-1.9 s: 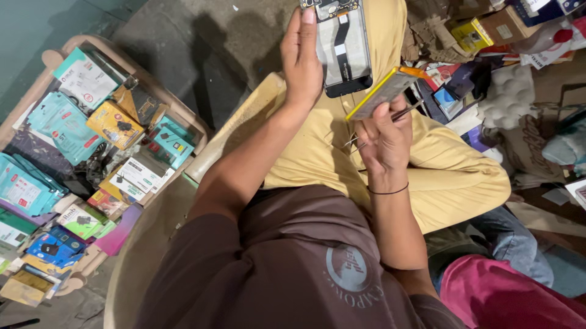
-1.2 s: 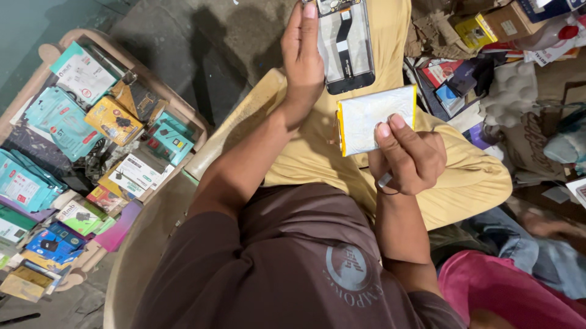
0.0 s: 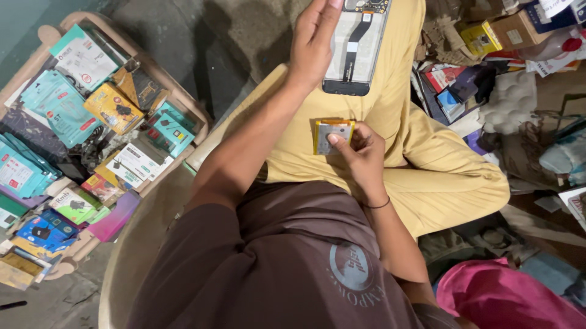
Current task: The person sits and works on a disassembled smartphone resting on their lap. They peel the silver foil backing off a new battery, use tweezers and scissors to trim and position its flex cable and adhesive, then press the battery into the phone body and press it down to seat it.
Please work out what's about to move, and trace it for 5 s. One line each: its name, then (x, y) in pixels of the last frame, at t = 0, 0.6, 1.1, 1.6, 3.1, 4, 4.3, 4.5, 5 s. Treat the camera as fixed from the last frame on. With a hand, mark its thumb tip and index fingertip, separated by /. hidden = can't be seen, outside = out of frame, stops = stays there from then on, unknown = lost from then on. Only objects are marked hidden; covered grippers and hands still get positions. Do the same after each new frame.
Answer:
silver phone battery with yellow edges: (333, 137) (328, 126) (326, 124) (327, 124) (328, 122) (330, 123) (330, 121) (329, 120) (329, 125)
metal tweezers: hidden (363, 133) (357, 127) (360, 127) (355, 124) (348, 131) (352, 123) (352, 120) (380, 139)
left hand: outside outside/(345, 13) outside/(340, 17) outside/(341, 11) unknown
right hand: (332, 135)/(336, 131) (335, 122)/(337, 123) (323, 124)/(339, 123) (344, 112)/(344, 120) (319, 125)/(338, 118) (310, 137)/(343, 119) (317, 123)/(339, 112) (330, 111)/(340, 108) (350, 114)/(372, 111)

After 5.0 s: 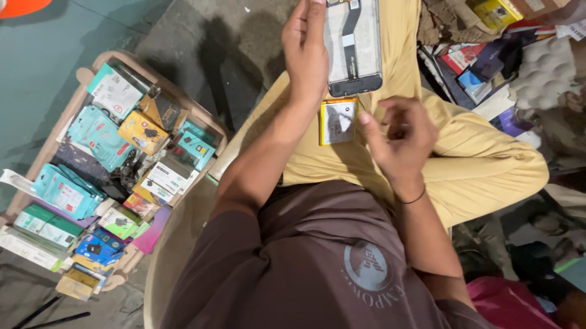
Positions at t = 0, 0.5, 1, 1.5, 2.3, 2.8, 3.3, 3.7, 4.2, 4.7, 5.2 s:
disassembled smartphone: (352, 33) (357, 30) (359, 29) (367, 26) (359, 30) (366, 33) (365, 34) (364, 34) (365, 34) (372, 27) (397, 23)
metal tweezers: (396, 131) (414, 89) (416, 85) (422, 140) (433, 158) (448, 163) (450, 165) (452, 164) (454, 168) (456, 180) (470, 196)
left hand: outside (319, 8)/(331, 40) (319, 4)/(339, 21) (317, 3)/outside outside/(303, 21) outside/(292, 27) outside/(287, 30) outside/(285, 27) outside/(288, 28) outside/(310, 16) outside/(355, 23)
right hand: (362, 109)/(383, 103) (352, 85)/(376, 65) (355, 83)/(376, 69) (374, 119)/(387, 115) (391, 141)/(382, 133) (386, 150)/(393, 144) (385, 153)/(398, 146) (383, 157)/(398, 145) (382, 162)/(397, 148) (378, 169)/(398, 153) (395, 181)/(413, 167)

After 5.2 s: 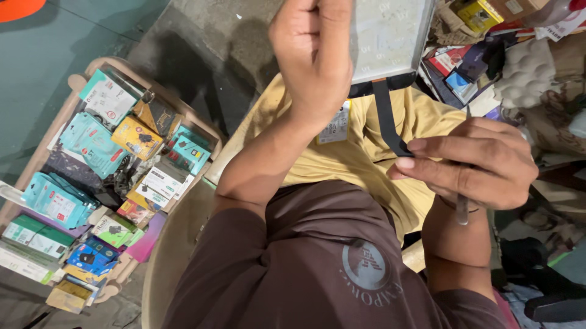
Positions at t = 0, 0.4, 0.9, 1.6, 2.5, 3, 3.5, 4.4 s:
disassembled smartphone: (386, 23) (400, 27) (412, 35) (421, 43) (378, 33) (337, 44) (314, 49) (347, 84)
silver phone battery with yellow edges: (334, 125) (334, 125) (334, 125) (334, 125) (334, 125) (333, 125) (348, 123) (378, 125)
metal tweezers: (462, 187) (480, 188) (538, 95) (517, 78) (494, 47) (371, 130) (383, 131) (426, 146)
left hand: outside/(346, 24) outside/(361, 34) (378, 1)/(376, 34) (397, 9)/(397, 37) (349, 7)/(364, 5) unknown
right hand: (390, 176)/(407, 161) (406, 164)/(427, 154) (440, 59)/(457, 53) (447, 38)/(465, 41) (429, 26)/(445, 37) (331, 132)/(360, 116) (350, 125)/(354, 119) (383, 121)/(386, 123)

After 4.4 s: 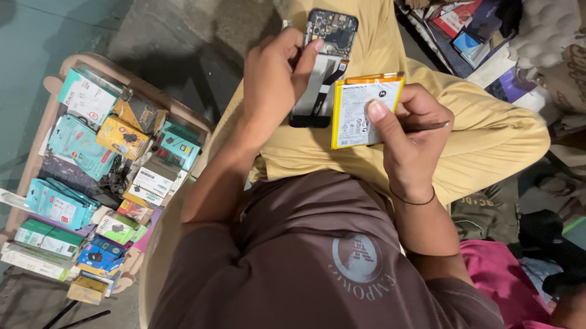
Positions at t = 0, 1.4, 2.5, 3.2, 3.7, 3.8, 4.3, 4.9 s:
disassembled smartphone: (324, 69) (316, 153) stops
silver phone battery with yellow edges: (366, 111) (328, 74) (333, 34) (274, 56) (286, 87) (287, 92) (282, 102) (287, 113)
metal tweezers: (423, 127) (367, 78) (397, 88) (406, 140) (435, 75) (435, 71) (454, 86) (461, 96)
small white strip: hidden (278, 76) (266, 58) (305, 124) (314, 140) (314, 141) (314, 147) (312, 150)
left hand: (318, 43)/(295, 58) (270, 45)/(290, 12) (331, 85)/(306, 17) (255, 65)/(336, 13) (249, 65)/(366, 49) (250, 69)/(367, 53) (251, 77)/(370, 68) (257, 82)/(371, 81)
right hand: (376, 103)/(380, 103) (333, 67)/(337, 66) (351, 57)/(363, 48) (414, 121)/(374, 98) (483, 81)/(454, 71) (455, 82)/(453, 70) (453, 99)/(484, 76) (450, 106)/(491, 88)

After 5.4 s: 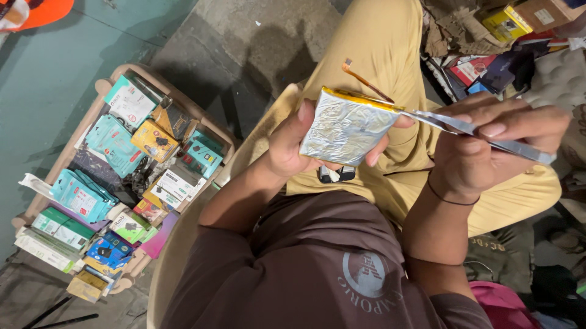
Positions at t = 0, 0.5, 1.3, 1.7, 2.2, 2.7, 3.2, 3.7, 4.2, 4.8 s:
silver phone battery with yellow edges: (350, 126) (351, 127) (352, 128) (352, 131) (353, 130) (353, 131) (356, 134) (368, 142) (377, 144) (378, 148)
metal tweezers: (478, 134) (478, 117) (484, 132) (486, 127) (482, 125) (489, 139) (488, 123) (551, 218) (480, 185) (490, 168)
left hand: (296, 101)/(389, 121) (298, 101)/(394, 121) (302, 107)/(390, 118) (303, 113)/(390, 113) (306, 112)/(391, 116) (303, 113)/(390, 115) (309, 117)/(393, 117) (337, 142)/(397, 118) (362, 172)/(390, 116) (371, 178)/(393, 115)
right hand: (471, 144)/(505, 125) (481, 126)/(485, 111) (482, 139)/(505, 120) (492, 132)/(503, 119) (486, 126)/(495, 117) (485, 143)/(504, 131) (532, 128)/(514, 120) (536, 201)/(502, 156) (407, 134)/(427, 124) (414, 126)/(431, 128)

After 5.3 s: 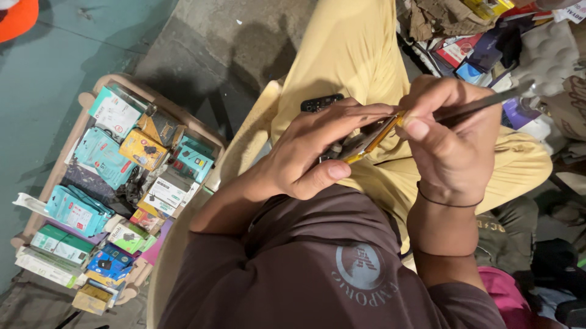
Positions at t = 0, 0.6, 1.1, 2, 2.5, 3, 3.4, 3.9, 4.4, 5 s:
silver phone battery with yellow edges: (364, 140) (367, 138) (346, 134) (349, 131) (352, 130) (351, 130) (356, 130) stops
metal tweezers: (476, 105) (465, 97) (457, 182) (467, 163) (506, 109) (447, 169) (436, 142) (478, 134) (429, 166) (463, 131)
left hand: (349, 168)/(375, 113) (342, 161)/(372, 114) (314, 118)/(373, 126) (317, 104)/(375, 123) (315, 101)/(385, 124) (324, 105)/(377, 127) (326, 110)/(381, 124) (330, 111)/(385, 124) (334, 114)/(384, 128) (334, 119)/(380, 129)
right hand: (414, 124)/(417, 125) (413, 121)/(414, 123) (398, 121)/(406, 107) (402, 111)/(417, 96) (416, 101)/(422, 89) (427, 109)/(408, 107) (404, 92)/(418, 94) (400, 118)/(421, 80) (395, 94)/(413, 97) (409, 95)/(407, 97)

